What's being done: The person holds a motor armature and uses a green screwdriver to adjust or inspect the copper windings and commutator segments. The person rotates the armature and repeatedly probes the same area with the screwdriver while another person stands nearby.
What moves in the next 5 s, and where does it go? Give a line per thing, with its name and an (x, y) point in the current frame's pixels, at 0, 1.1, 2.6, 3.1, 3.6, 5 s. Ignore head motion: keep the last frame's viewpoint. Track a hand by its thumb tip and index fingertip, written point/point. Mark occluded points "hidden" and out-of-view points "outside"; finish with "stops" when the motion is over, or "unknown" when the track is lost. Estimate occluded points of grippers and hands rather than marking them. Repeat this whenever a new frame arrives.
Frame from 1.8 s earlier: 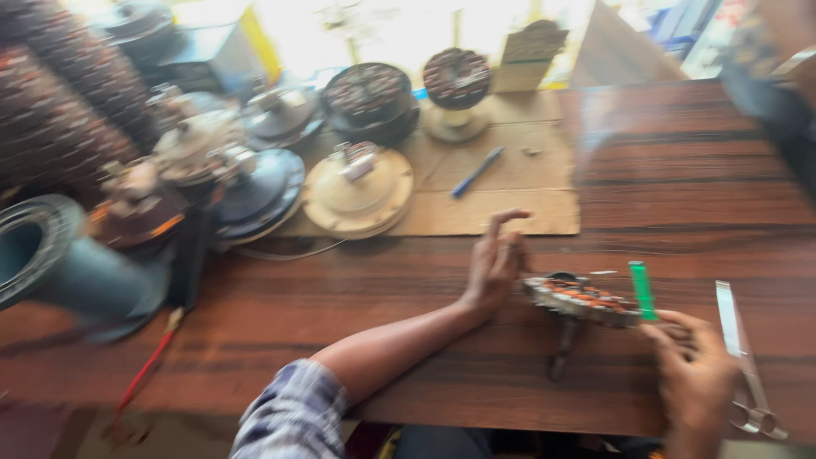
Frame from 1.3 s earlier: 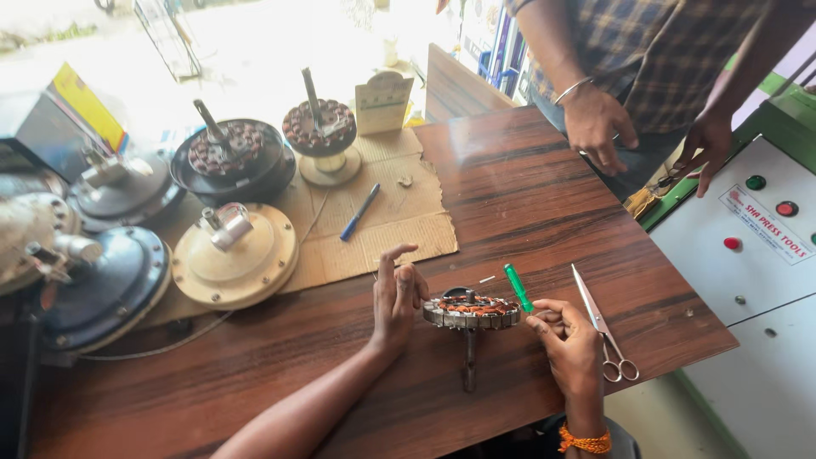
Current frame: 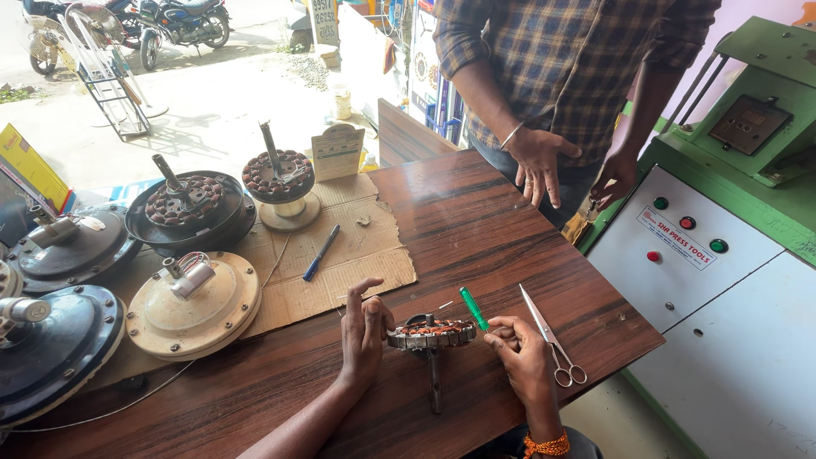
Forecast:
motor armature with copper windings: (431, 335) (431, 335) (431, 335) (431, 335) (431, 335) (433, 354)
green screwdriver: (479, 319) (479, 319) (482, 325) (482, 326) (480, 330) (466, 332)
left hand: (374, 298)/(379, 281) (374, 297)/(379, 279) (377, 304)/(381, 284) (378, 306)/(382, 286) (383, 320)/(374, 294) (447, 384)/(440, 342)
right hand: (486, 336)/(491, 321) (486, 336)/(491, 321) (493, 342)/(499, 327) (494, 343)/(500, 329) (493, 349)/(499, 342) (490, 344)/(490, 339)

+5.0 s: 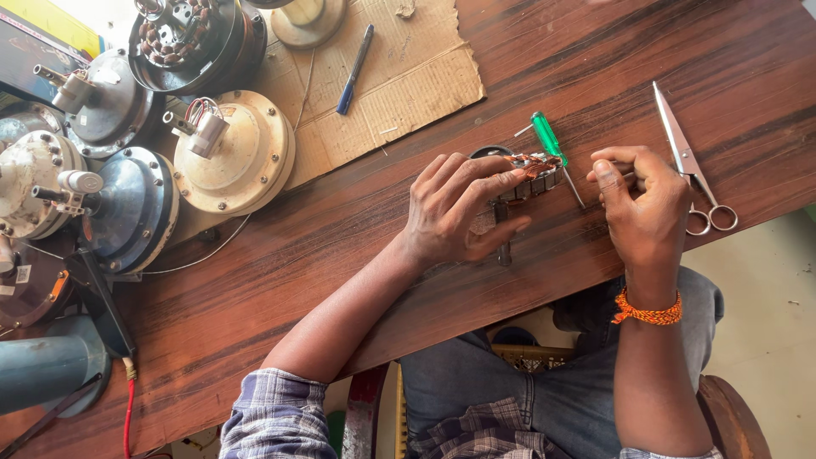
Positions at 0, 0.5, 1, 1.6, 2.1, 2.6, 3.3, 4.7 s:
motor armature with copper windings: (513, 182) (509, 180) (483, 130) (483, 129) (492, 137) (510, 159) (519, 156) (526, 181)
left hand: (530, 217)/(520, 169) (516, 210)/(507, 143) (481, 129)/(449, 76) (477, 126)/(457, 104) (495, 148)/(471, 108) (518, 179)/(503, 133) (545, 170)/(548, 120) (545, 232)/(530, 158)
right hand: (599, 160)/(599, 153) (599, 160)/(600, 153) (603, 157)/(601, 148) (611, 163)/(611, 158) (607, 163)/(606, 155) (611, 160)/(609, 153) (623, 151)/(619, 146) (628, 153)/(625, 149)

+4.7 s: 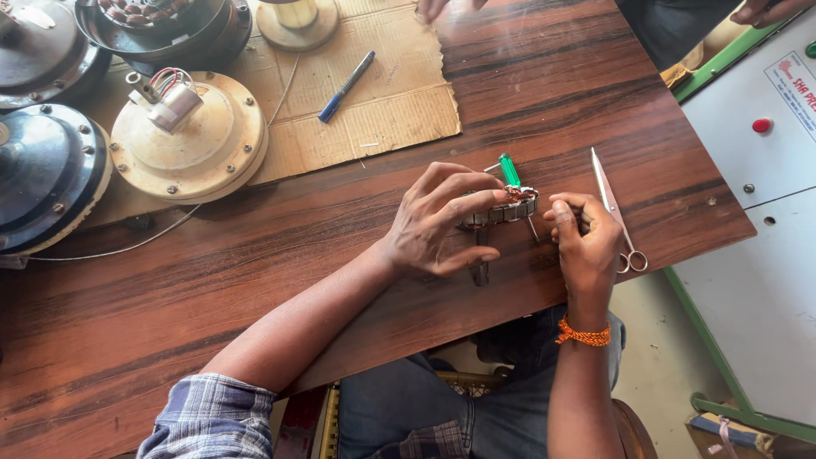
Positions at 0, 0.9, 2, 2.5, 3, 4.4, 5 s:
green screwdriver: (515, 182) (535, 182) (603, 240) (623, 213) (589, 217) (568, 219) (554, 196)
left hand: (499, 254)/(497, 188) (488, 235)/(493, 198) (505, 236)/(514, 185) (511, 247)/(507, 177) (512, 236)/(513, 192) (512, 236)/(509, 190) (511, 239)/(501, 199)
right hand: (558, 201)/(555, 198) (550, 203)/(554, 187) (563, 214)/(577, 214) (575, 215)/(624, 171) (549, 208)/(575, 182) (530, 211)/(566, 205) (513, 201)/(541, 186)

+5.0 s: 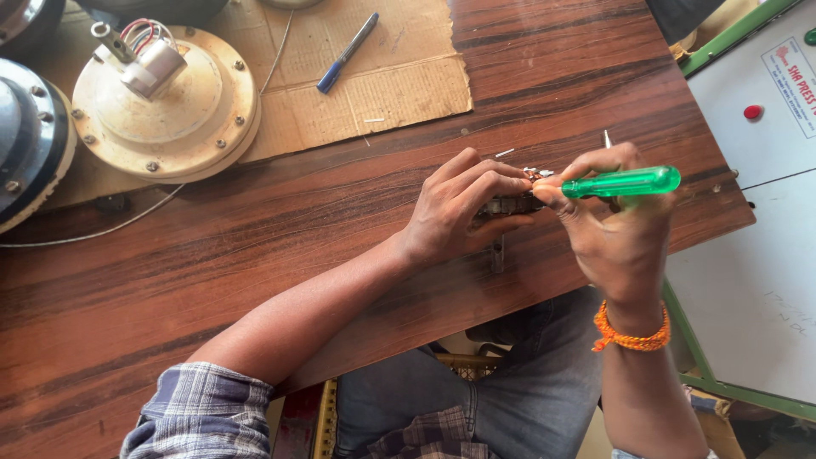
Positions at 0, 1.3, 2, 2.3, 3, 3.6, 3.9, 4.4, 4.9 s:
motor armature with copper windings: (507, 196) (501, 195) (503, 196) (503, 197) (507, 196) (507, 196) (508, 194) (474, 166) (474, 166)
green screwdriver: (602, 186) (605, 195) (609, 239) (586, 250) (590, 255) (609, 246) (605, 256) (545, 191) (538, 179)
left hand: (528, 226)/(523, 184) (521, 225)/(526, 178) (517, 226)/(527, 178) (516, 226)/(524, 181) (518, 225)/(528, 180) (522, 225)/(531, 180) (525, 228)/(533, 172) (393, 106)/(426, 121) (386, 98)/(420, 120)
right hand: (537, 187)/(568, 172) (545, 182)/(564, 172) (554, 219)/(578, 211) (537, 222)/(557, 218) (538, 223)/(559, 218) (551, 218)/(568, 215) (559, 225)/(578, 226) (544, 203)/(569, 169) (577, 184)/(571, 184)

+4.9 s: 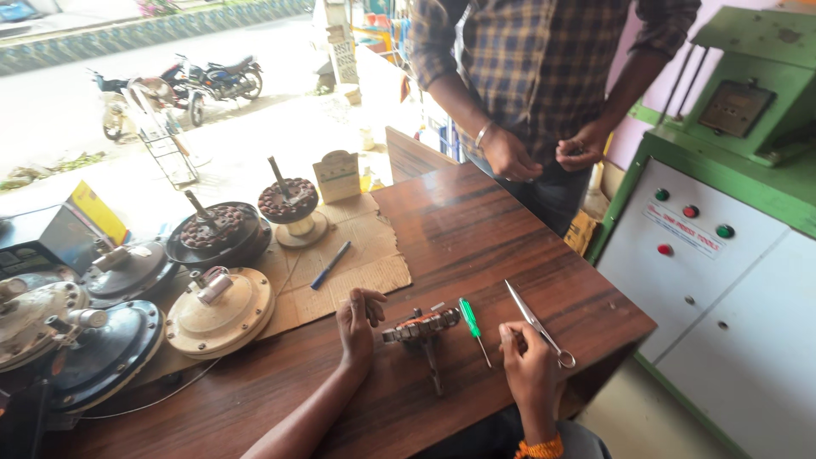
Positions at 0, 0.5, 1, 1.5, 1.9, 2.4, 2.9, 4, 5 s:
left hand: (354, 291)/(383, 302) (361, 291)/(392, 304) (378, 287)/(409, 302) (369, 290)/(403, 306) (369, 301)/(403, 314) (360, 299)/(391, 314) (347, 289)/(381, 297) (384, 295)/(412, 307) (384, 297)/(395, 311)

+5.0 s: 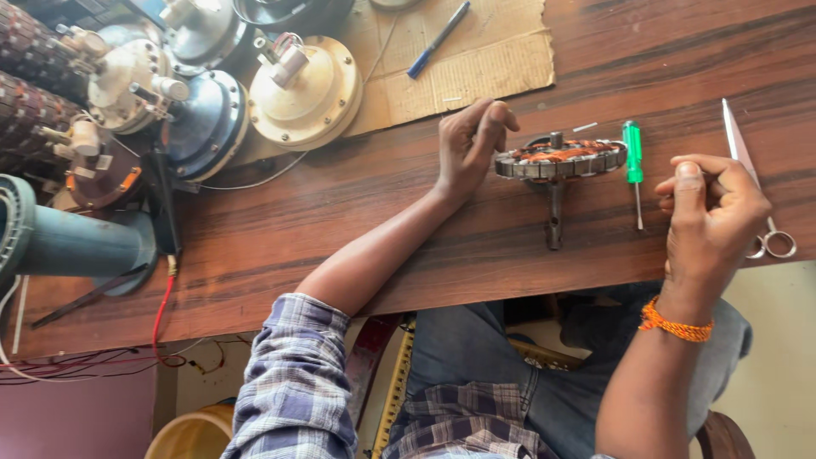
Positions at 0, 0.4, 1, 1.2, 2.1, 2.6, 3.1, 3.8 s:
left hand: (501, 107)/(512, 128) (496, 113)/(512, 131) (507, 111)/(525, 134) (506, 109)/(526, 133) (507, 111)/(528, 138) stops
right hand: (687, 167)/(678, 168) (694, 164)/(682, 176) (677, 155)/(667, 153) (675, 154)/(666, 151) (676, 158)/(667, 155) (677, 162)/(667, 160) stops

